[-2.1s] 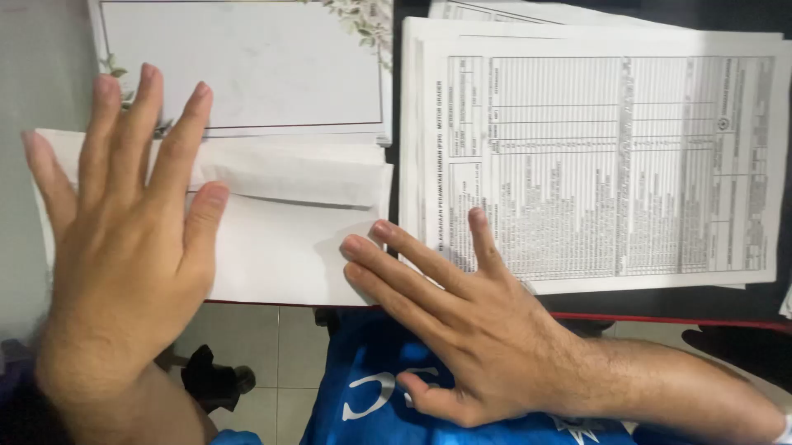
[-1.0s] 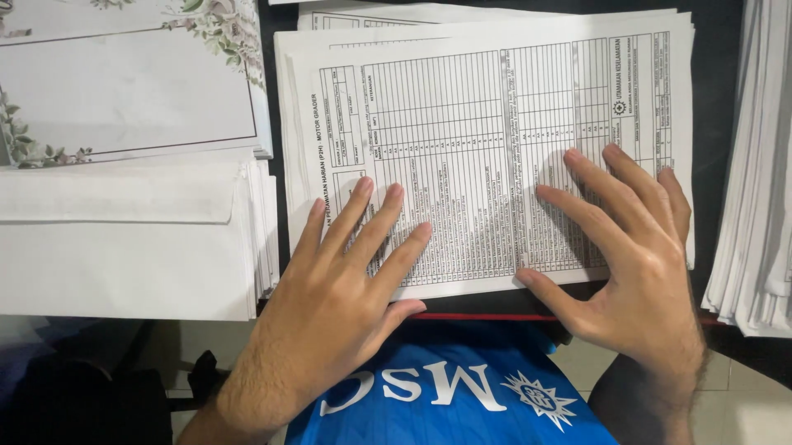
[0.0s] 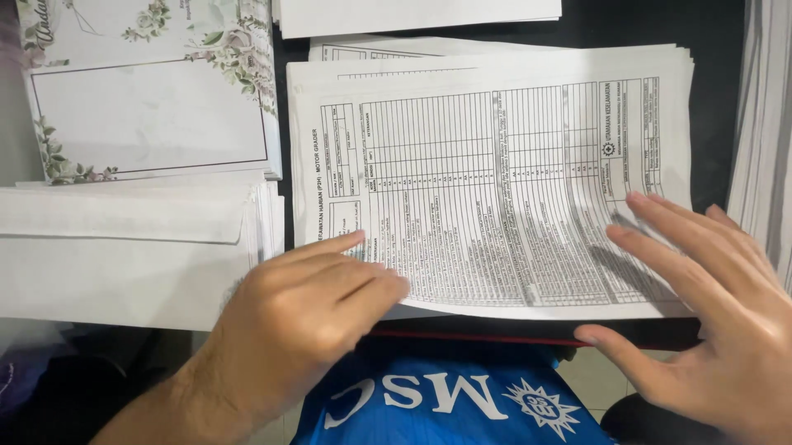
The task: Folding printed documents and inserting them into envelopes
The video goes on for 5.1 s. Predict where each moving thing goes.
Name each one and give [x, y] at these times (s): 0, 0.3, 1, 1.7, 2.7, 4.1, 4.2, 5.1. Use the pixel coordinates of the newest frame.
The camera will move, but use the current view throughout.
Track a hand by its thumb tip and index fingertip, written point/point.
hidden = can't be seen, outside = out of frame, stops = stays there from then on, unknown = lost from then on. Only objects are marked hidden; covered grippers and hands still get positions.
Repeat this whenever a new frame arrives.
printed checklist form: [497, 192] [496, 211] [534, 271] [569, 190] [481, 184] [517, 225] [482, 226] [481, 249]
left hand: [398, 282]/[394, 290] [339, 278]/[372, 305] [395, 275]/[417, 267] [353, 49]/[373, 22] [448, 105]/[422, 21] [452, 104]/[453, 70] [462, 122]/[468, 96] [459, 160]/[477, 103]
right hand: [578, 338]/[615, 228] [583, 321]/[598, 245] [725, 383]/[786, 236] outside [530, 340]/[479, 249] [573, 246]/[640, 146] [518, 240]/[553, 155] [535, 156]/[543, 142]

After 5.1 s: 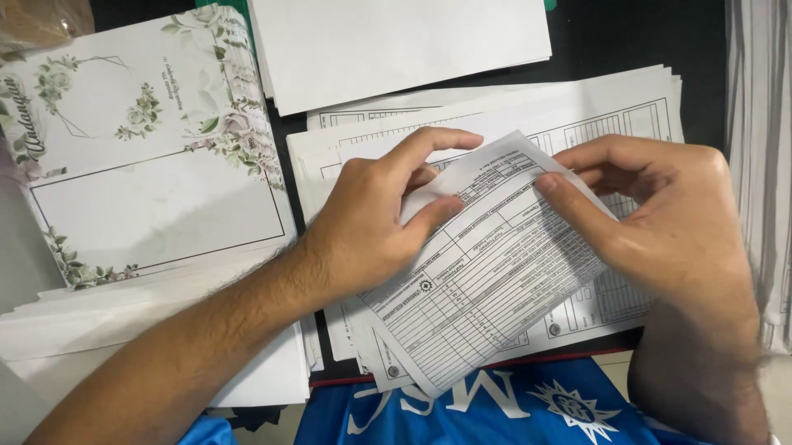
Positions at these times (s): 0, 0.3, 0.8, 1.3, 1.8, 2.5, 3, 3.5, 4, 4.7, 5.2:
printed checklist form: [489, 266] [501, 266] [511, 233] [471, 276] [467, 273] [469, 273] [470, 273] [473, 273] [474, 272] [541, 228] [540, 234]
left hand: [462, 203]/[474, 144] [481, 216]/[500, 136] [449, 166]/[474, 133] [475, 213]/[513, 162] [476, 210]/[512, 162] [476, 209]/[511, 164] [476, 212]/[510, 164] [476, 207]/[508, 161] [476, 207]/[508, 161] [467, 202]/[485, 152] [454, 188]/[463, 146]
right hand: [538, 189]/[545, 170] [543, 170]/[551, 154] [603, 145]/[605, 132] [532, 196]/[530, 175] [531, 202]/[532, 171] [536, 190]/[531, 171] [533, 190]/[530, 169] [531, 187]/[530, 166] [530, 190]/[531, 166] [664, 139]/[672, 123] [683, 155]/[672, 135]

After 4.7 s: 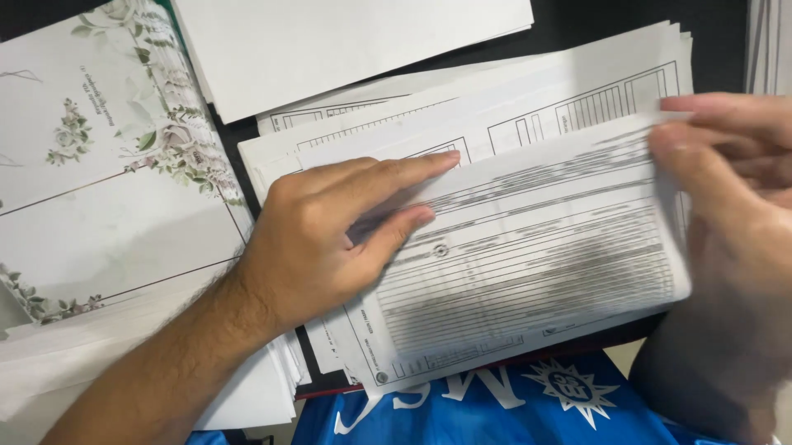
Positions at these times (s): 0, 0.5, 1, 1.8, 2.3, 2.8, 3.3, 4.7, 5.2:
printed checklist form: [520, 241] [523, 239] [521, 239] [520, 238] [507, 239] [494, 227] [484, 222] [464, 232] [463, 240]
left hand: [433, 218]/[446, 164] [414, 207]/[418, 161] [408, 199]/[411, 157] [417, 192]/[425, 155] [405, 189]/[423, 152] [377, 162]/[405, 138] [403, 194]/[401, 180] [412, 322]/[403, 186] [395, 340]/[413, 182]
right hand: [663, 125]/[673, 104] [689, 132]/[677, 108] [687, 138]/[671, 114] [663, 142]/[663, 127] [622, 143]/[634, 138] [603, 122]/[608, 102] [590, 131]/[571, 135] [434, 322]/[475, 152] [403, 339]/[481, 161]

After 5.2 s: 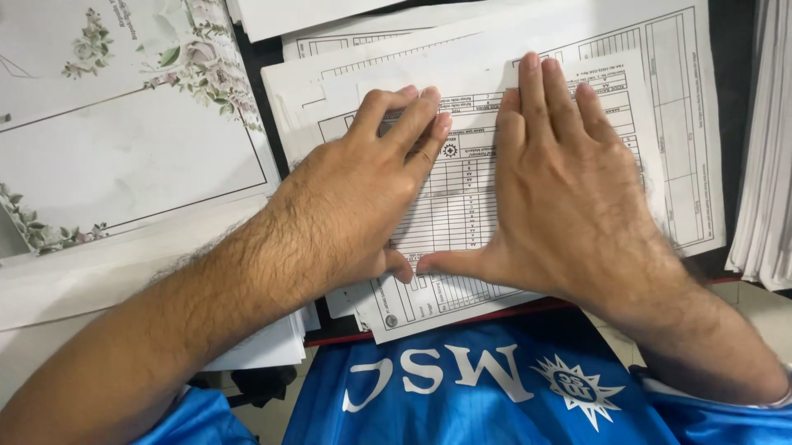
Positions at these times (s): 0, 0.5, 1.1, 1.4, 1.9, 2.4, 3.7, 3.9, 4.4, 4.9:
printed checklist form: [489, 173] [482, 174] [490, 171] [501, 169] [502, 169] [498, 168] [502, 172] [499, 171] [499, 169] [490, 156]
left hand: [412, 287]/[441, 114] [395, 298]/[440, 117] [385, 290]/[443, 115] [386, 286]/[447, 111] [387, 288]/[452, 106] [389, 287]/[440, 111] [391, 294]/[448, 112] [394, 295]/[449, 111] [386, 301]/[449, 111] [444, 219]/[453, 97]
right hand: [426, 273]/[512, 89] [413, 282]/[504, 90] [501, 274]/[515, 87] [549, 267]/[540, 86] [600, 268]/[583, 82] [562, 274]/[578, 90] [541, 279]/[585, 67] [590, 275]/[628, 70] [606, 273]/[623, 73] [608, 281]/[625, 77]

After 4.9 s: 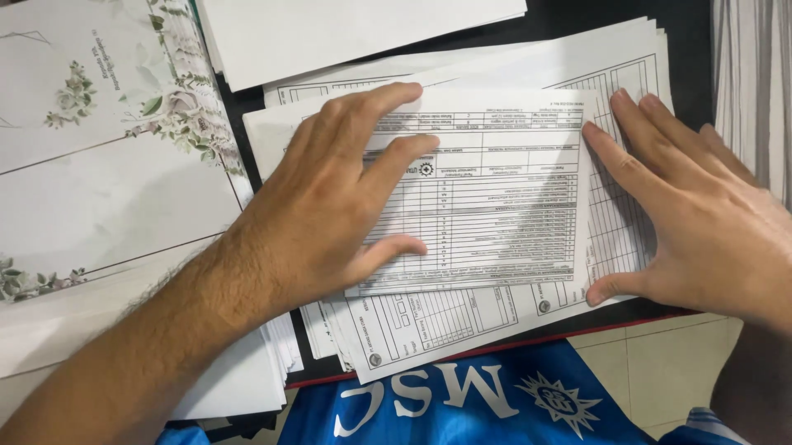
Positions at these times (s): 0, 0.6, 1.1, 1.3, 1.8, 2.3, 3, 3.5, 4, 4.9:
printed checklist form: [468, 192] [455, 179] [449, 174] [452, 173] [471, 189] [481, 166] [467, 169] [464, 165] [471, 164] [471, 157]
printed form sheet with tables: [501, 309] [495, 293] [490, 290] stops
left hand: [424, 255]/[427, 141] [420, 269]/[423, 132] [423, 247]/[402, 107] [418, 234]/[405, 104] [416, 186]/[397, 75] [402, 175]/[334, 20] [423, 273]/[467, 204] [424, 269]/[487, 209] [441, 255]/[479, 214] [449, 248]/[487, 206]
right hand: [589, 310]/[592, 117] [532, 284]/[584, 123] [499, 287]/[582, 125] [502, 297]/[585, 123] [527, 193]/[588, 87] [604, 142]/[708, 46] [613, 260]/[567, 223] [555, 220]/[558, 202] [546, 233]/[550, 209] [546, 259]/[538, 204]

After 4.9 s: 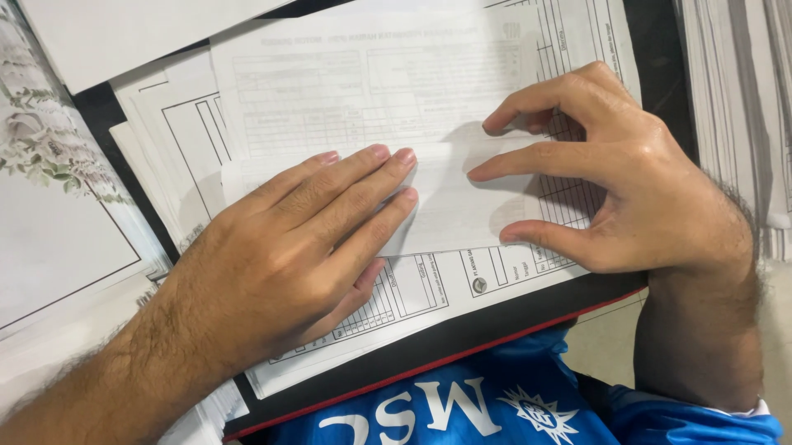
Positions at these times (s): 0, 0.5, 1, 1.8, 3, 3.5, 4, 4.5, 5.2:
printed checklist form: [384, 136] [385, 134] [385, 131] [383, 139] [406, 140] [390, 142] [378, 144] [355, 137] [352, 135]
left hand: [377, 249]/[410, 192] [390, 250]/[416, 238] [383, 257]/[415, 237] [376, 253]/[403, 240] [290, 251]/[316, 194] [282, 242]/[316, 189] [264, 258]/[312, 184] [250, 271]/[316, 187] [263, 264]/[279, 164]
right hand: [498, 242]/[477, 179] [496, 235]/[476, 182] [507, 226]/[487, 198] [506, 233]/[494, 210] [520, 202]/[528, 119] [515, 227]/[495, 206] [491, 234]/[454, 173] [488, 219]/[317, 172] [477, 210]/[332, 148]

